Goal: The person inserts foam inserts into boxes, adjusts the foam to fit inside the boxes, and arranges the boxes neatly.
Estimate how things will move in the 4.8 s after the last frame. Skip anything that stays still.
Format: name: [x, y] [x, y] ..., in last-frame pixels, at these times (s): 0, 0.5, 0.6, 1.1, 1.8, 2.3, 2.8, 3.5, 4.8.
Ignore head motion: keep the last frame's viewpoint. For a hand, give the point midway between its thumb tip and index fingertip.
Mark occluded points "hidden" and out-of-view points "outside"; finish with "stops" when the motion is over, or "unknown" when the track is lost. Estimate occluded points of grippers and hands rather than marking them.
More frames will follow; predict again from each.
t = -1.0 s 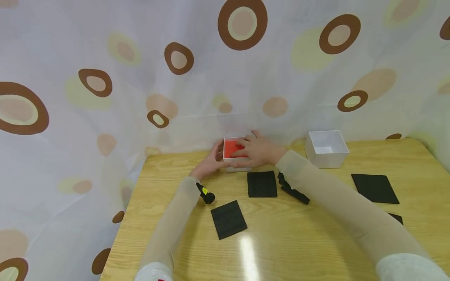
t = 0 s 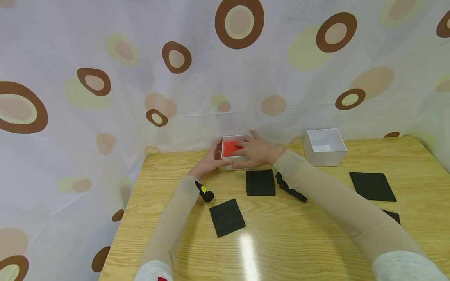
left hand: [234, 148] [234, 148] [234, 148] [234, 148] [235, 149] [234, 149] [234, 149] [235, 149] [221, 191]
right hand: [238, 161] [248, 154] [254, 152] [291, 147] [329, 138] [336, 139] [331, 141] [325, 149] [325, 149]

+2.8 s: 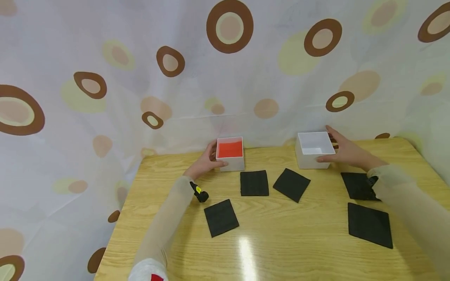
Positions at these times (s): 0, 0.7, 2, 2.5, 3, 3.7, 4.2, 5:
white open box: [315, 150] [311, 153] [310, 154] stops
black foam square: [221, 218] [221, 218] [221, 218] [221, 218] [221, 216] [220, 217] [219, 215] [223, 209]
left hand: [229, 150] [229, 150] [215, 191] [220, 207] [221, 215] [217, 215] [217, 215] [220, 209]
right hand: [323, 142] [317, 150] [317, 150] [317, 149] [317, 150] [318, 148] [315, 149] [314, 148]

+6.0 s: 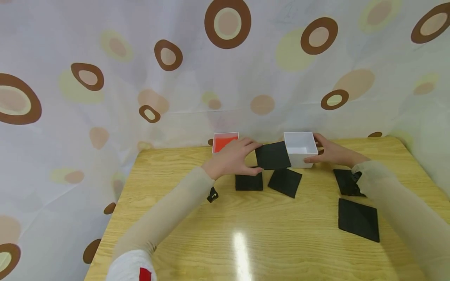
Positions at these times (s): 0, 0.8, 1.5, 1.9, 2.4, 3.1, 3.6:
black foam square: [272, 156] [296, 140] [301, 142] [300, 142] [302, 142] [303, 145] [303, 146]
left hand: [266, 157] [291, 143] [295, 146] [295, 147] [307, 149] [310, 154] [311, 156]

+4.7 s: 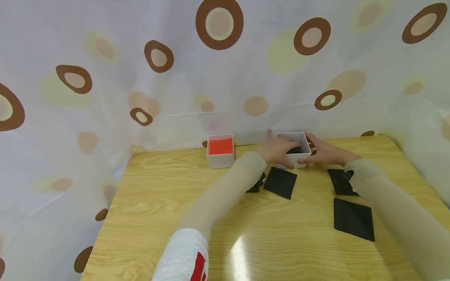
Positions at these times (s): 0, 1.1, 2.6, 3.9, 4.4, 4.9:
black foam square: [254, 188] [254, 188] [247, 184] [244, 188] [244, 186] [250, 180]
left hand: [300, 156] [246, 178] [245, 180] [242, 185] [242, 183] [248, 178]

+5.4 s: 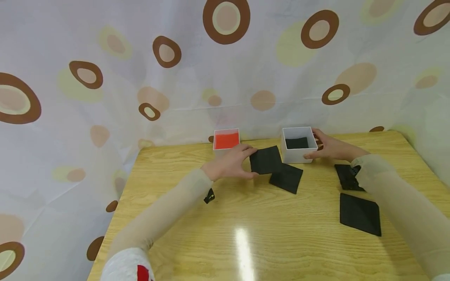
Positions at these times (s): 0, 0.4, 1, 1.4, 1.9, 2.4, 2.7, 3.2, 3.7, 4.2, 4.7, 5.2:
black foam square: [266, 160] [278, 148] [293, 138] [300, 135] [300, 137] [299, 138] [300, 138] [300, 139] [302, 140] stops
left hand: [261, 162] [272, 150] [288, 143] [295, 141] [296, 141] [297, 142] [298, 144] [300, 149] [305, 151] [308, 151] [306, 153] [306, 146]

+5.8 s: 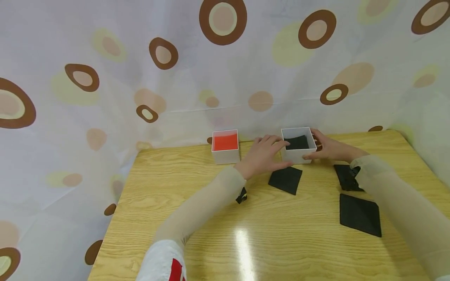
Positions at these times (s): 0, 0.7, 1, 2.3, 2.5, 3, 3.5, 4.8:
black foam square: [285, 180] [285, 180] [286, 179] [284, 183] [283, 182] [284, 178] [287, 170] [294, 149]
left hand: [293, 154] [283, 175] [283, 175] [286, 181] [287, 180] [287, 177] [289, 171] [295, 151]

